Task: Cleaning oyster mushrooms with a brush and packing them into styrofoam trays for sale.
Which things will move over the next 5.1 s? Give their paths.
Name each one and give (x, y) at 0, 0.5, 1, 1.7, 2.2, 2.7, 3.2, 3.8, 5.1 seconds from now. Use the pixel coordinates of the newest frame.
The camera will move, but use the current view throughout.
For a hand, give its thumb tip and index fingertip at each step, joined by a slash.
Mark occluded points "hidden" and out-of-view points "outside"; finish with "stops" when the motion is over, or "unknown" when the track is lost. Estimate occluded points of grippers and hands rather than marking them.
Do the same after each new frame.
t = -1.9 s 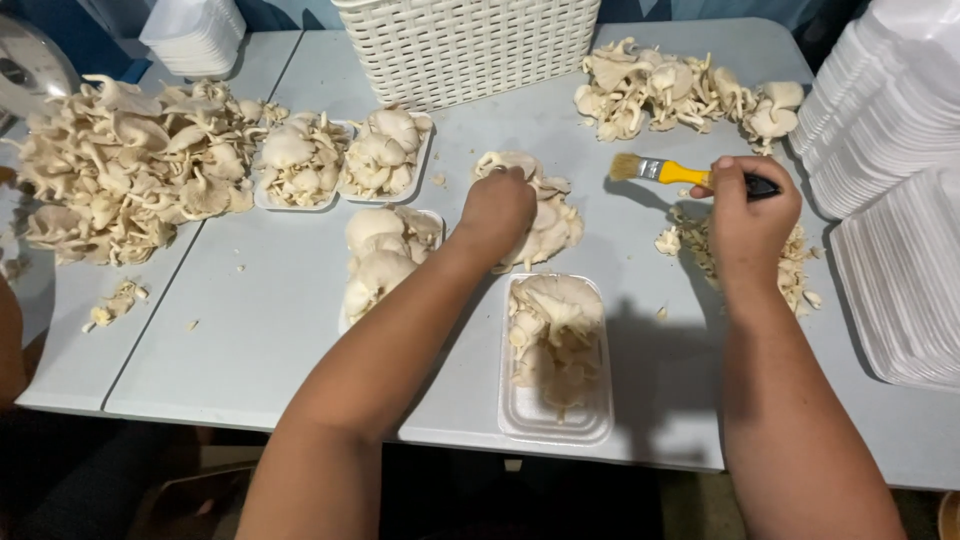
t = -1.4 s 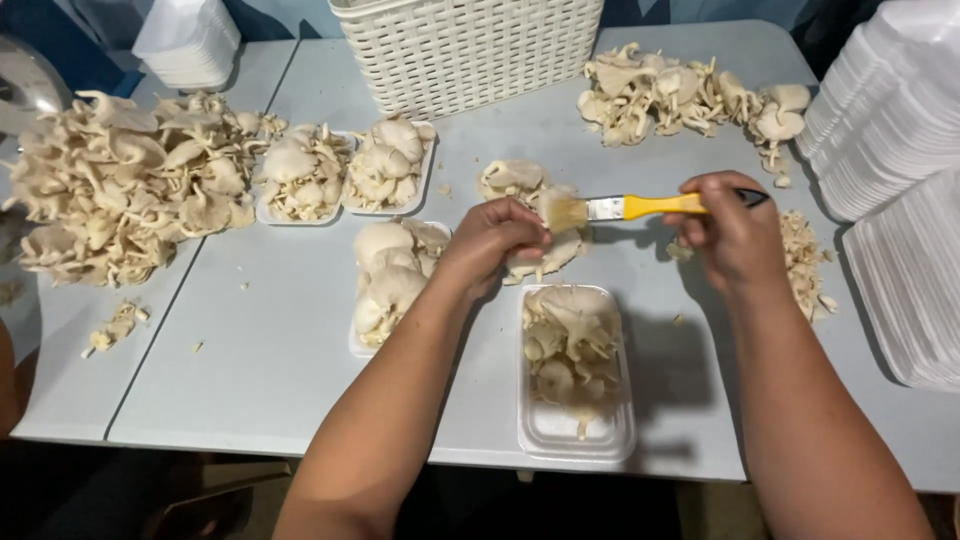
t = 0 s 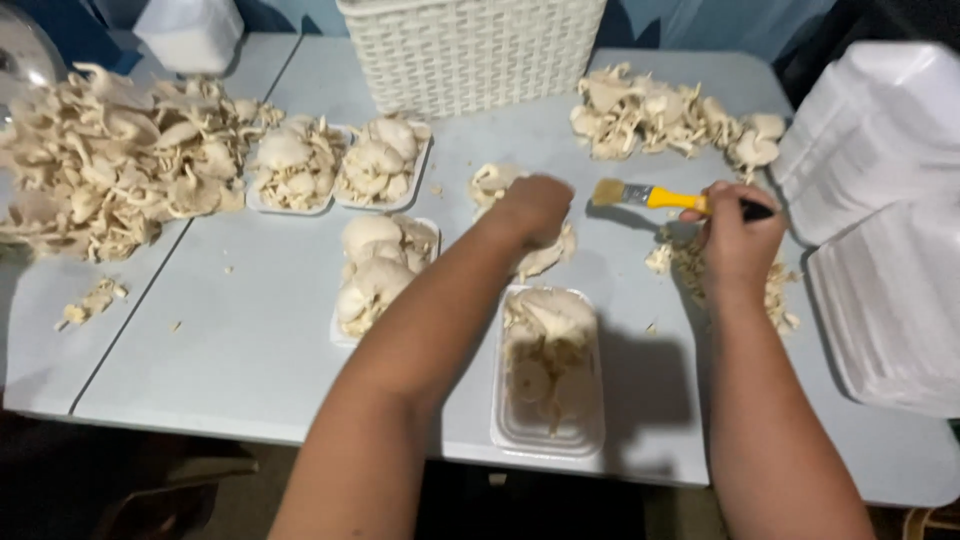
yellow-handled brush: (674, 199) (675, 197) (669, 200) (655, 206) (624, 215) (637, 207) (650, 202) (658, 207) (664, 201)
broad pale oyster mushroom: hidden hidden (536, 216) (530, 211) (528, 213) (545, 211) (529, 199) (581, 324) (563, 319)
small cream oyster mushroom: hidden hidden hidden hidden hidden hidden hidden (552, 222) (587, 208)
left hand: (548, 216)/(557, 214) (530, 233)/(568, 223) (503, 260)/(538, 225) (511, 212)/(525, 200) (514, 216)/(525, 206) (538, 224)/(537, 220) (516, 210)/(519, 213) (567, 332)/(583, 322) (573, 221)/(583, 231)
right hand: (721, 183)/(710, 201) (724, 181)/(711, 194) (715, 185)/(707, 191) (695, 190)/(686, 196) (670, 201)/(658, 205) (693, 192)/(674, 200) (706, 188)/(689, 196) (707, 191)/(694, 200) (710, 188)/(703, 199)

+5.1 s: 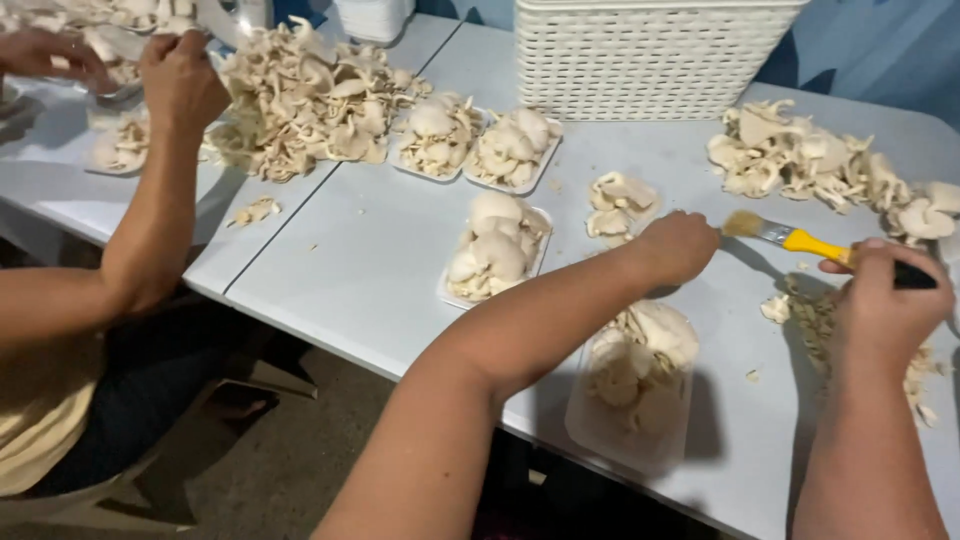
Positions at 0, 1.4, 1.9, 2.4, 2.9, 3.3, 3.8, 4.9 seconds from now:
yellow-handled brush: (810, 245) (767, 254) (781, 253) (779, 247) (803, 241) (936, 231) (839, 231) (759, 246)
small cream oyster mushroom: (711, 235) (678, 230) (668, 373) hidden hidden hidden hidden hidden
white-capped oyster mushroom: hidden hidden hidden hidden hidden hidden (673, 204) (661, 226)
left hand: (694, 244)/(701, 258) (672, 233)/(681, 221) (673, 387)/(672, 406) (655, 233)/(668, 224) (650, 216)/(657, 217) (762, 219)/(740, 231) (663, 192)/(682, 193) (639, 224)/(657, 218)
right hand: (871, 242)/(859, 252) (831, 249)/(810, 256) (843, 249)/(821, 256) (825, 248)/(814, 248) (850, 246)/(838, 249) outside (900, 238)/(880, 241) (824, 241)/(803, 246)

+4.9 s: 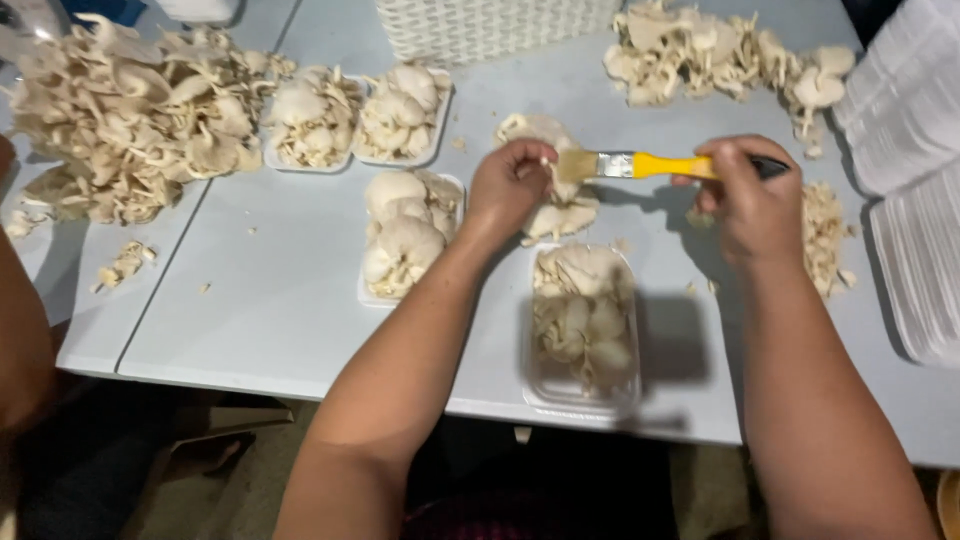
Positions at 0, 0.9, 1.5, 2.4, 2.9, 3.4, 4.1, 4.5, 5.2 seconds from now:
yellow-handled brush: (660, 165) (736, 137) (757, 134) (704, 150) (698, 152) (721, 149) (670, 162) (659, 172) (674, 169)
white-capped oyster mushroom: (562, 168) (595, 297) stops
tiny oyster mushroom: hidden (587, 176) (587, 176) (587, 176) (587, 176) (579, 170) (566, 159) (558, 188) (566, 359)
left hand: (542, 171)/(557, 160) (667, 243)/(634, 262) (615, 227)/(614, 233) (575, 361)/(592, 357) (545, 282)/(545, 315) (570, 189)/(580, 183) (555, 156)/(571, 145) (540, 196)/(556, 186) (543, 383)/(562, 384)
right hand: (718, 146)/(701, 155) (796, 122)/(780, 132) (824, 120)/(801, 133) (771, 127)/(749, 141) (758, 132)/(743, 147) (780, 131)/(762, 147) (732, 137)/(714, 153) (719, 150)/(701, 162) (725, 145)/(709, 159)

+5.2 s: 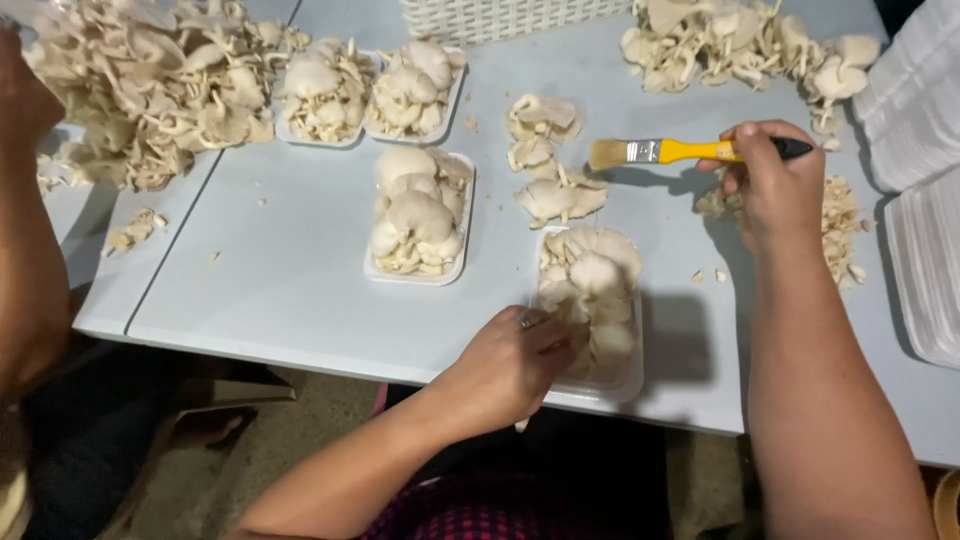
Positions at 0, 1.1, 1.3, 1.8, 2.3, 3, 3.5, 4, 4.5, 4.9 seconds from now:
yellow-handled brush: (687, 150) (698, 139) (697, 147) (683, 148) (693, 144) (709, 141) (709, 141) (709, 143) (714, 137) (712, 135)
small oyster mushroom piece: (530, 154) (555, 160) (560, 161) (567, 151) (572, 158) (578, 146) (605, 365) hidden hidden hidden
left hand: (546, 355)/(565, 356) (541, 172)/(553, 180) (527, 182)/(566, 152) (567, 154)/(574, 128) (561, 160)/(575, 149) (579, 149)/(586, 141) (596, 378)/(617, 375) (592, 339)/(568, 350) (365, 227)/(373, 231) (362, 233)/(366, 225)
right hand: (741, 126)/(723, 140) (751, 119)/(741, 133) (745, 126)/(733, 137) (743, 124)/(721, 137) (750, 123)/(730, 134) (772, 120)/(751, 135) (772, 120)/(758, 135) (771, 120)/(751, 133) (777, 114)/(756, 127) (776, 112)/(754, 127)

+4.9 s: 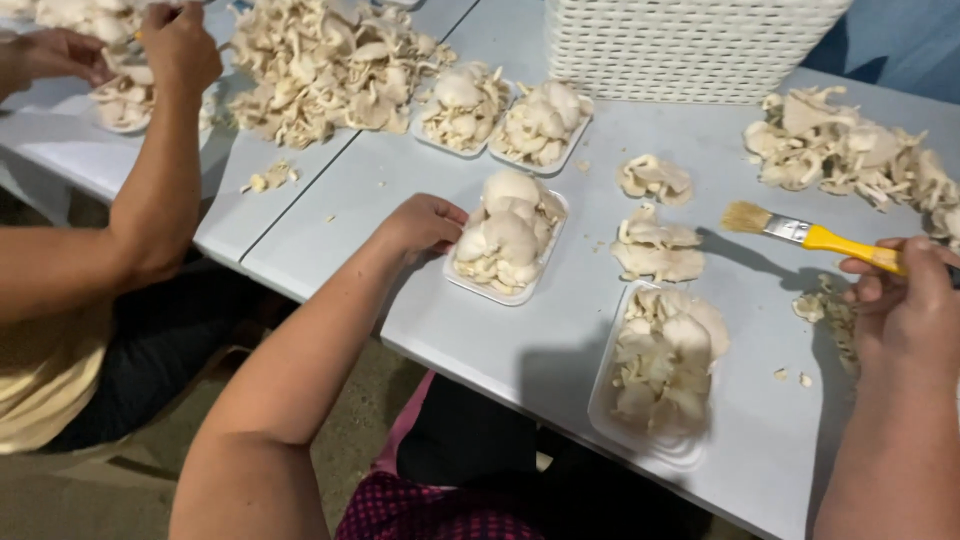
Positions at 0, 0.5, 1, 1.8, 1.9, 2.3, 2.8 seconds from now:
yellow-handled brush: (834, 243) (832, 243) (824, 247) (813, 248) (801, 247) (781, 240) (790, 264)
foam tray heaped with mushrooms: (507, 235) (411, 198) (399, 193) stops
small stemmed oyster mushroom: hidden hidden (344, 150) (598, 181) (630, 184) (648, 217) (668, 254)
left hand: (465, 238)/(470, 232) (368, 203)/(376, 192) (324, 169)/(345, 174) (590, 168)/(593, 170) (616, 183)/(632, 183) (641, 226)/(653, 215) (655, 247)/(668, 242)
right hand: (912, 239)/(883, 247) (908, 240)/(877, 247) (899, 242)/(874, 250) (879, 242)/(859, 250) (872, 243)/(850, 252) (849, 250)/(831, 249) (878, 254)/(839, 260)

